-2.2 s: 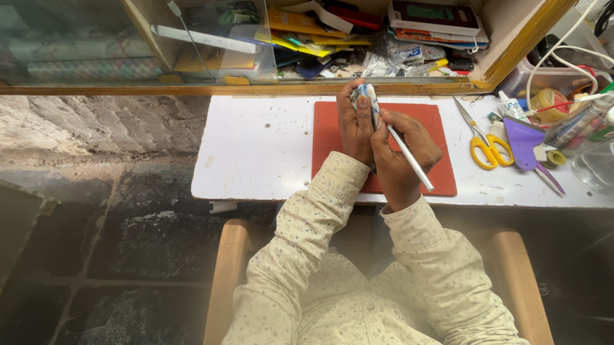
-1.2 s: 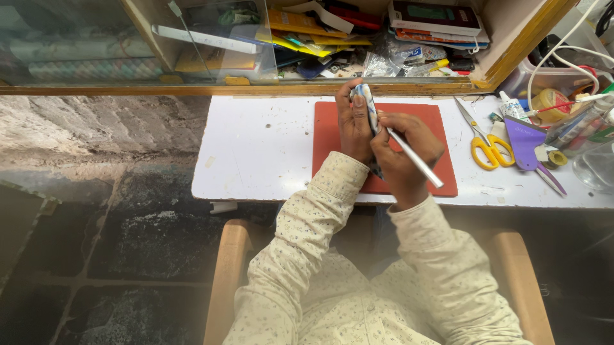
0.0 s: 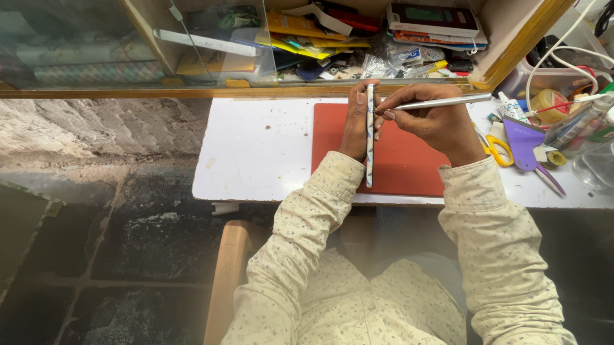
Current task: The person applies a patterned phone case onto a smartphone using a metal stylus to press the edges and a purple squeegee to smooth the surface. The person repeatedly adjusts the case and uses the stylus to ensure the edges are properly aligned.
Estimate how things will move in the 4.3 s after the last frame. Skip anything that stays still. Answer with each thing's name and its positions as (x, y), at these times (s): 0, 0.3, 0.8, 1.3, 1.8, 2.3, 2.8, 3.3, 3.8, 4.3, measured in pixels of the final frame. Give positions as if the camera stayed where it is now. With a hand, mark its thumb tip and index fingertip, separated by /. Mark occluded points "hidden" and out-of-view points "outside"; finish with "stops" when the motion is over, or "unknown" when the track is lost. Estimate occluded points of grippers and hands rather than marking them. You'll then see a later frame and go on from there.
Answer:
silver metal stylus: (433, 103) (439, 110) (427, 127) (432, 114) (434, 110) (436, 106) (436, 104) (432, 115) (410, 145) (406, 151)
left hand: (359, 94)/(377, 83) (354, 96)/(371, 83) (356, 98)/(368, 84) (363, 102)/(374, 82) (363, 103)/(376, 82) (364, 103)/(375, 82) (365, 103)/(376, 82) (362, 103)/(372, 82) (359, 107)/(364, 86) (359, 108)/(364, 86)
right hand: (392, 113)/(386, 106) (397, 111)/(398, 102) (385, 115)/(388, 105) (390, 111)/(387, 102) (389, 110)/(385, 101) (389, 110)/(388, 102) (388, 109)/(389, 100) (386, 108)/(389, 101) (376, 118)/(380, 115) (375, 122)/(378, 119)

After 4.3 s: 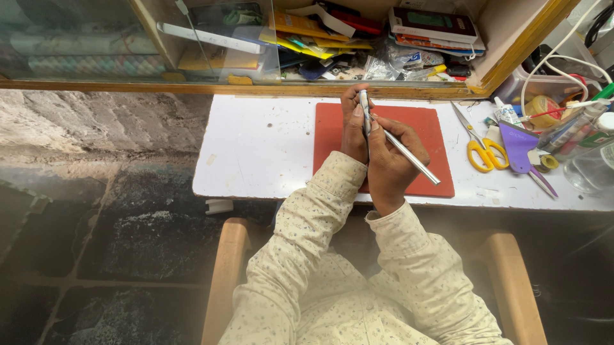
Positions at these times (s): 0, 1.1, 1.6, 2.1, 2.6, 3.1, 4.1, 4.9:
smartphone with blue patterned cover: (367, 127) (365, 135) (374, 122) (378, 135) (373, 138) (376, 139) (376, 134) (378, 132)
silver metal stylus: (405, 152) (446, 186) (438, 173) (462, 158) (428, 130) (424, 121) (429, 124) (441, 124)
purple squeegee: (518, 146) (518, 146) (518, 146) (518, 146) (518, 146) (518, 146) (518, 146) (502, 117)
left hand: (359, 109)/(365, 88) (360, 99)/(349, 88) (371, 106)/(351, 82) (381, 96)/(370, 92) (354, 92)/(366, 95) (354, 92)/(367, 95) (355, 90)/(367, 91) (388, 128)/(375, 82)
right hand: (376, 122)/(379, 120) (418, 162)/(416, 153) (402, 154)/(406, 146) (431, 137)/(431, 130) (390, 117)/(392, 113) (386, 113)/(386, 107) (414, 133)/(434, 136) (507, 130)/(519, 111)

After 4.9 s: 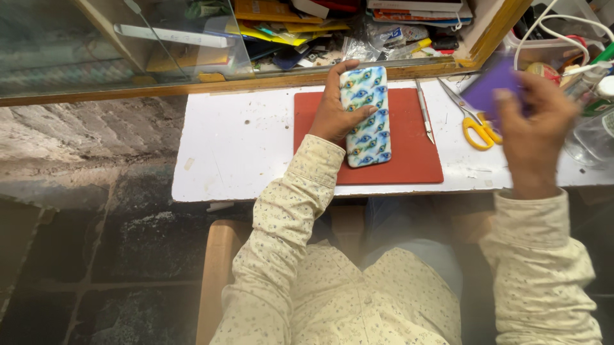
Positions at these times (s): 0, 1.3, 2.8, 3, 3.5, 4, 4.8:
purple squeegee: (493, 91) (392, 84) (385, 67) (376, 74) (378, 101) (403, 84) (405, 83)
left hand: (376, 112)/(358, 64) (382, 116)/(367, 69) (387, 114)/(372, 70) (384, 112)/(369, 70) (380, 113)/(369, 68) (380, 114)/(365, 69) (378, 115)/(370, 67)
right hand: (503, 104)/(516, 81) (391, 84)/(394, 64) (402, 65)/(396, 50) (396, 67)/(389, 60) (398, 114)/(383, 100) (404, 86)/(410, 70) (405, 84)/(410, 67)

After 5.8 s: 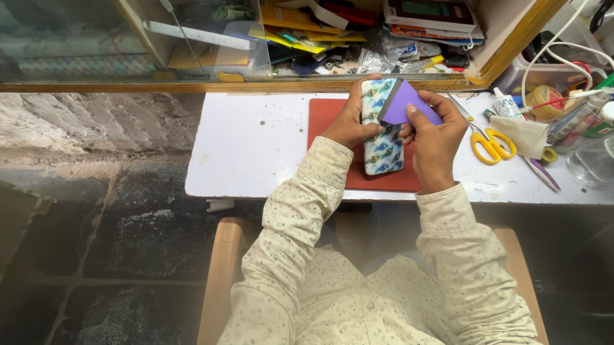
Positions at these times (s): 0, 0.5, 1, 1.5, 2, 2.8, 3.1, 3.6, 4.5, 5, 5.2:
smartphone with blue patterned cover: (382, 127) (381, 129) (384, 128) (381, 127) (387, 100) (385, 127) (384, 127) (379, 122) stops
silver metal stylus: (435, 117) (435, 117) (435, 117) (435, 117) (435, 117) (435, 117) (435, 117) (435, 117) (449, 109) (491, 77) (474, 85)
purple squeegee: (405, 105) (398, 114) (400, 118) (392, 113) (380, 101) (414, 81) (410, 78) (513, 113) (518, 147) stops
left hand: (380, 130)/(379, 74) (382, 128)/(378, 74) (382, 128)/(381, 73) (382, 129)/(381, 75) (392, 128)/(382, 74) (384, 127)/(381, 75) (382, 128)/(380, 78) (377, 120)/(373, 74) (378, 115)/(381, 81) (378, 109)/(374, 81) (372, 100)/(372, 79)
right hand: (409, 106)/(417, 94) (407, 121)/(414, 110) (413, 137)/(401, 119) (394, 136)/(391, 117) (371, 126)/(379, 112) (416, 83)/(417, 67) (415, 78)/(412, 63) (525, 132)/(519, 121) (428, 141)/(432, 126) (451, 111)/(457, 106) (424, 102)/(431, 102)

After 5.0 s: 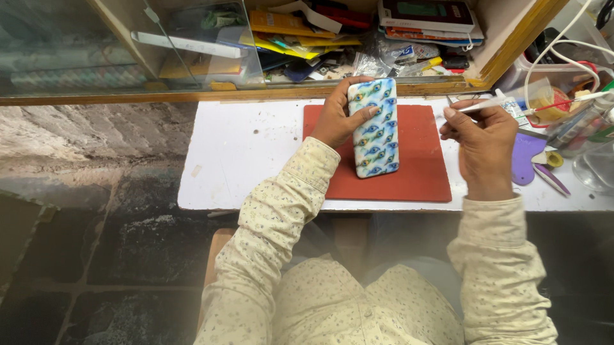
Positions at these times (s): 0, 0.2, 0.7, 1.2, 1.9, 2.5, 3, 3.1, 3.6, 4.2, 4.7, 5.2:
smartphone with blue patterned cover: (374, 128) (373, 128) (373, 128) (372, 129) (371, 129) (370, 129) (369, 130) (369, 130) (367, 130) (357, 141) (365, 128) (365, 129)
silver metal stylus: (475, 107) (452, 123) (425, 121) (421, 119) (418, 119) (416, 117) (416, 118) (417, 119) (416, 121) (410, 128) (405, 121) (406, 123)
left hand: (376, 112)/(372, 84) (370, 103)/(369, 82) (367, 103)/(368, 84) (367, 104)/(368, 84) (366, 104)/(368, 84) (364, 105)/(366, 85) (363, 105)/(366, 85) (363, 106)/(366, 86) (361, 106)/(364, 86) (362, 93)/(364, 102) (344, 101)/(354, 101) (344, 102)/(354, 104)
right hand: (451, 113)/(457, 108) (423, 106)/(430, 105) (394, 99)/(397, 96) (385, 102)/(389, 95) (384, 103)/(385, 95) (383, 101)/(384, 95) (383, 104)/(383, 98) (383, 104)/(383, 97) (381, 106)/(382, 100) (368, 115)/(369, 107) stops

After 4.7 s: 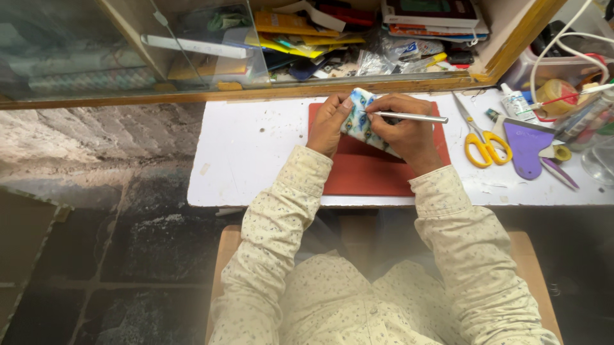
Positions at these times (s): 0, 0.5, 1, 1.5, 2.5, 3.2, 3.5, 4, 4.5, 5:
smartphone with blue patterned cover: (370, 126) (370, 126) (370, 127) (377, 135) (387, 129) (387, 129) (387, 107) (384, 110) (372, 110) (371, 113)
silver metal stylus: (408, 116) (411, 118) (414, 121) (389, 141) (411, 139) (411, 141) (414, 141) (415, 139) (411, 143) (411, 144)
left hand: (349, 99)/(358, 98) (349, 100)/(359, 102) (349, 101)/(359, 102) (358, 113)/(354, 112) (368, 124)/(372, 124) (367, 123)/(371, 124) (360, 122)/(364, 112) (362, 126)/(366, 109) (358, 127)/(355, 109) (361, 122)/(359, 109)
right hand: (372, 113)/(371, 107) (375, 115)/(373, 109) (378, 118)/(376, 113) (363, 136)/(360, 131) (377, 142)/(374, 137) (378, 143)/(375, 138) (381, 140)/(378, 132) (380, 138)/(380, 131) (379, 141)/(375, 134) (376, 141)/(374, 135)

